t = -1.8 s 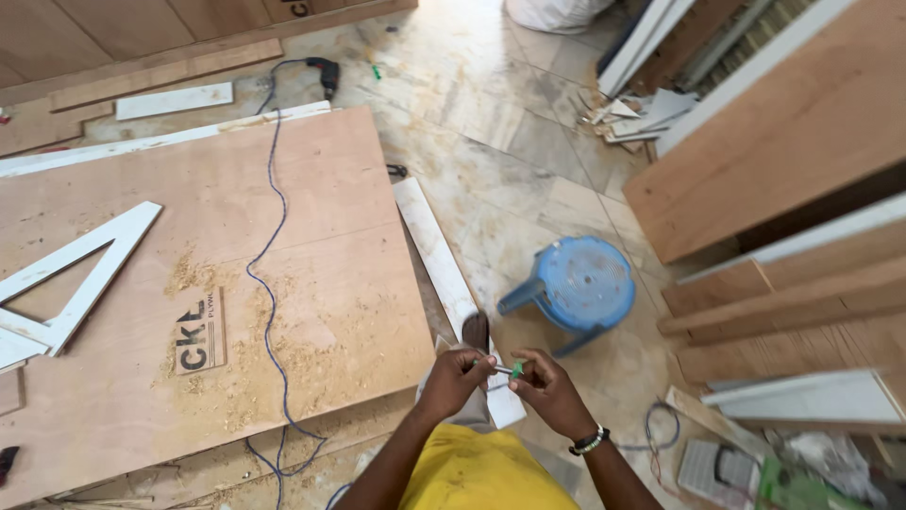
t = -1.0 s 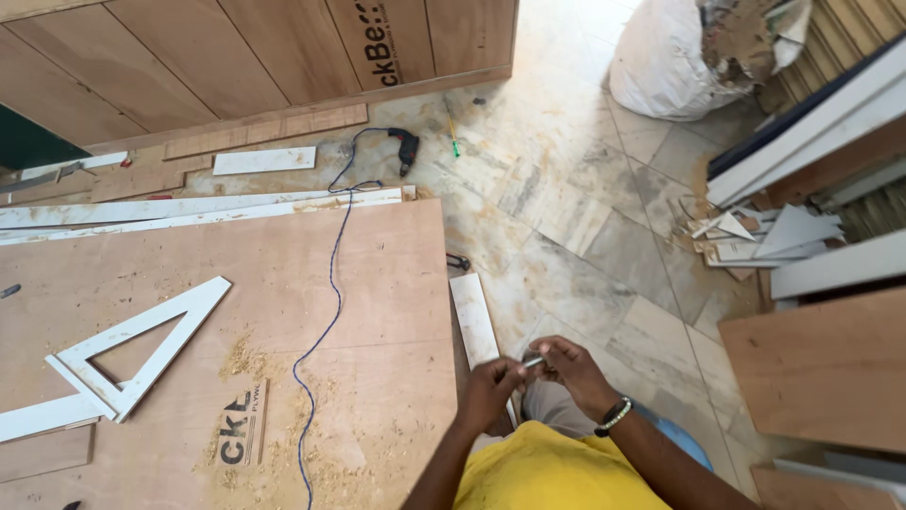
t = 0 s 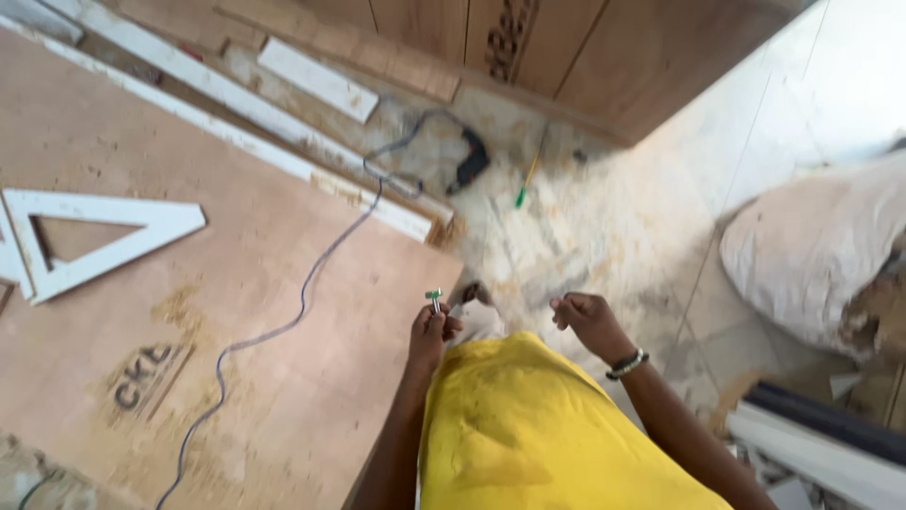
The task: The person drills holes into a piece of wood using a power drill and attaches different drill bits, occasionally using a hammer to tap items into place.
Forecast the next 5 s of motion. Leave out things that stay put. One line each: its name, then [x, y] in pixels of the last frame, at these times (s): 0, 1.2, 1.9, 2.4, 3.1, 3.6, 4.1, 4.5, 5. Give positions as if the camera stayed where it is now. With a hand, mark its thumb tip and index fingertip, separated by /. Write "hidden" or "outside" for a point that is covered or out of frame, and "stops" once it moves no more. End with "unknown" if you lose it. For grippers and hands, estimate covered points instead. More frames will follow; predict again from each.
green-headed drill bit: [435, 302] [580, 350] [546, 344] [483, 258] [457, 422] hidden hidden hidden hidden
dark blue power drill: [471, 162] hidden [559, 214] [542, 262] [519, 377] [553, 343] [505, 460] [503, 505] outside
left hand: [441, 304]/[449, 302] [575, 352]/[594, 347] [539, 332]/[553, 320] [491, 257]/[510, 246] [454, 411]/[452, 377] [485, 365]/[492, 338] [451, 479]/[454, 460] outside/[458, 508] outside

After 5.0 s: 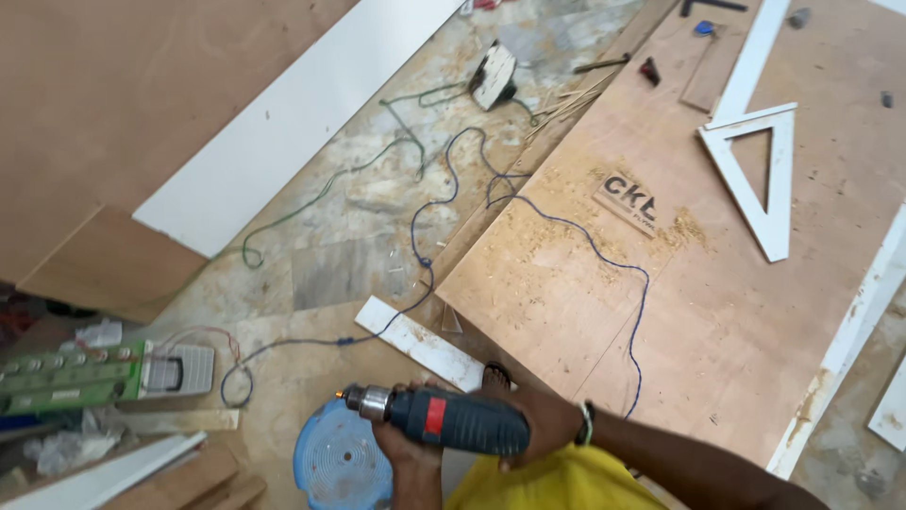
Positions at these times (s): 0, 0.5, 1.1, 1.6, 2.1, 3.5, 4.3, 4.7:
dark blue power drill: [442, 419] [466, 357] [465, 332] [332, 311] [279, 262] [332, 37] [389, 15] [436, 4]
blue power cord: [545, 217] [545, 217] [545, 217] [545, 217] [545, 217] [455, 276] [505, 86] [501, 48]
left hand: [380, 396]/[402, 393] [402, 326]/[423, 326] [417, 302]/[432, 306] [304, 291]/[312, 285] [257, 255]/[276, 248] outside outside outside
right hand: [506, 475]/[466, 400] [514, 415]/[483, 343] [495, 384]/[482, 318] [367, 348]/[359, 286] [305, 280]/[310, 244] [601, 308]/[606, 310] [638, 36]/[646, 71] [634, 18]/[625, 46]

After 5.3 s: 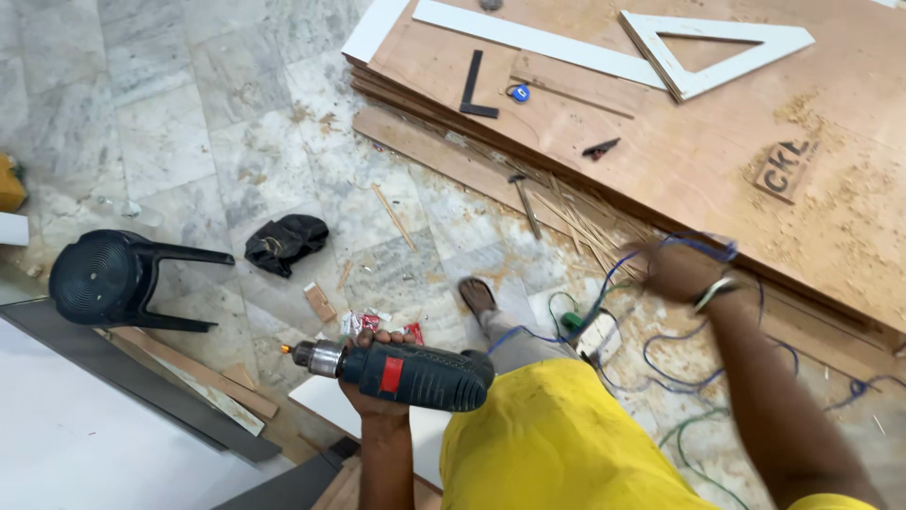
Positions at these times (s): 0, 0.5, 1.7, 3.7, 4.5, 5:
green-headed drill bit: hidden hidden [377, 156] hidden [511, 63] [492, 58]
dark blue power drill: [399, 375] [398, 269] [513, 240] [451, 228] [482, 282] [443, 237]
blue power cord: [679, 326] [403, 346] stops
left hand: [345, 341]/[365, 346] [330, 248]/[359, 241] [376, 161]/[390, 172] [536, 53]/[531, 45] [509, 63]/[501, 60] [492, 43]/[484, 35]
right hand: [638, 283]/[627, 250] [438, 314]/[417, 255] [494, 253]/[499, 251] [424, 213]/[420, 218] [454, 273]/[457, 281] [422, 229]/[424, 236]

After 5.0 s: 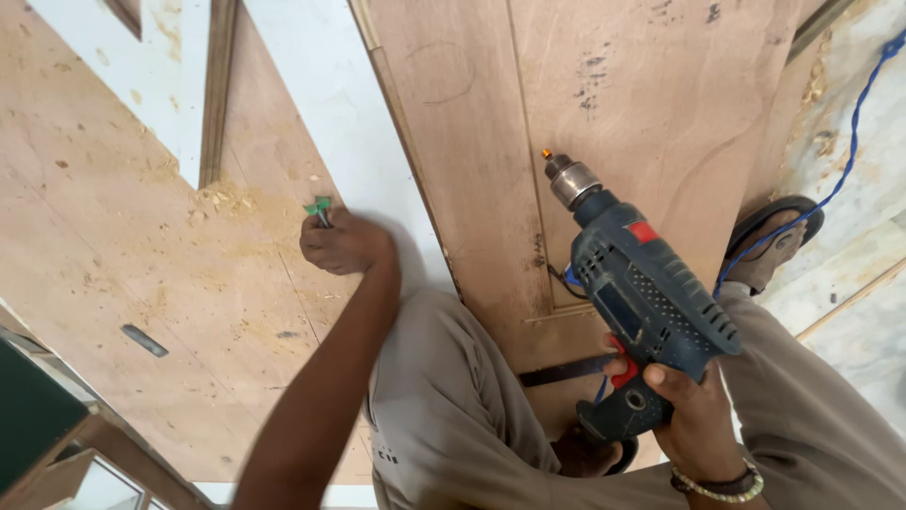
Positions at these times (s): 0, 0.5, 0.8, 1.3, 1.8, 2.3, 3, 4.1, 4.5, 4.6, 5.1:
green-headed drill bit: [321, 214] [325, 217] [325, 217] [325, 217] [325, 217] [325, 217] hidden [552, 189] [492, 137] [515, 141] [498, 164]
dark blue power drill: [644, 290] [593, 242] [559, 310] outside outside outside [699, 502] [571, 326] [566, 296] [576, 294] [578, 319]
left hand: [304, 217]/[298, 227] [237, 304]/[220, 326] [234, 298]/[214, 324] [239, 303]/[223, 331] [351, 343]/[287, 354] [421, 448]/[419, 428] [415, 311]/[369, 280] [552, 201]/[551, 191] [501, 154]/[508, 141] [512, 163]/[510, 143] [589, 262]/[591, 231]
right hand: [653, 359]/[641, 314] [612, 335]/[607, 294] [551, 398]/[560, 342] outside/[642, 504] outside outside outside/[685, 485] [591, 359]/[565, 344] [596, 342]/[566, 329] [600, 342]/[573, 327] [595, 358]/[568, 336]

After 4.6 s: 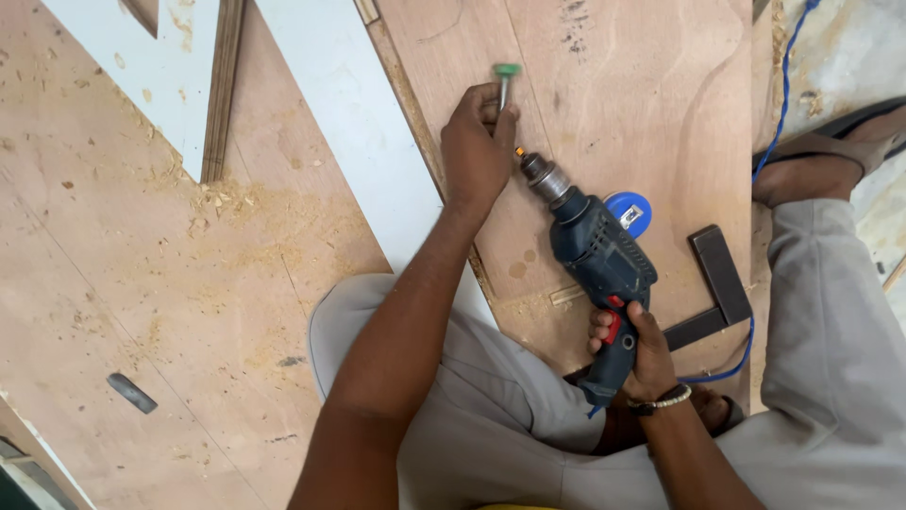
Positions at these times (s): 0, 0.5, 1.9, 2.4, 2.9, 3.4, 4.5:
dark blue power drill: [600, 258] [608, 265] [587, 265] [584, 270] [585, 264] [592, 252] [590, 263]
left hand: [505, 107]/[500, 92] [605, 165]/[600, 152] [615, 185]/[602, 189] [616, 185]/[603, 195] [614, 205]/[595, 198] [608, 177]/[591, 173] [599, 182]/[580, 186]
right hand: [640, 304]/[605, 299] [640, 319]/[602, 308] [571, 319]/[571, 309] [569, 322]/[567, 321] [596, 312]/[574, 310] [605, 304]/[584, 297] [606, 323]/[581, 316]

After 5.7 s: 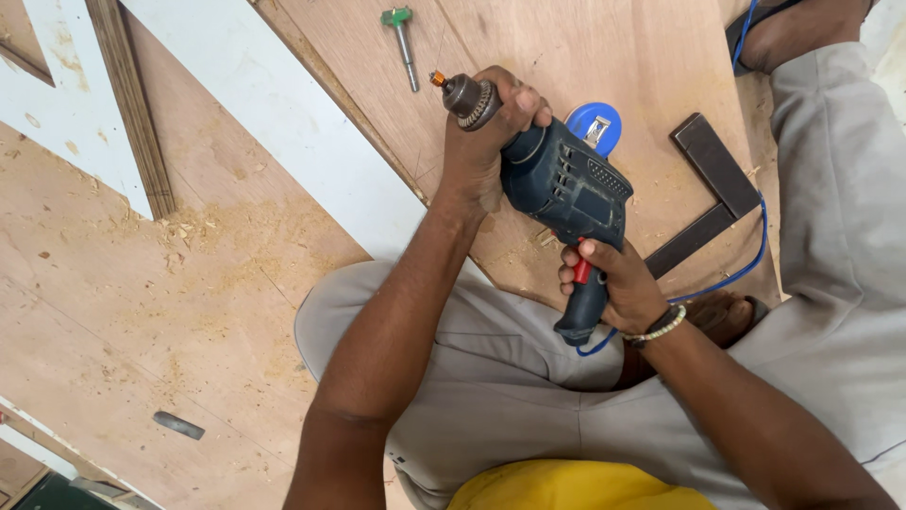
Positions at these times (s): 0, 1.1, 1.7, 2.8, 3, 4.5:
dark blue power drill: [559, 187] [554, 223] [540, 189] [581, 224] [712, 288] [520, 181]
left hand: [538, 101]/[519, 107] [564, 142]/[541, 142] [488, 86]/[482, 81] [574, 103]/[585, 115] [768, 186]/[770, 171] [506, 94]/[505, 97]
right hand: [588, 241]/[568, 237] [611, 254]/[558, 267] [583, 246]/[557, 241] [586, 290]/[568, 270] [666, 347]/[651, 331] outside

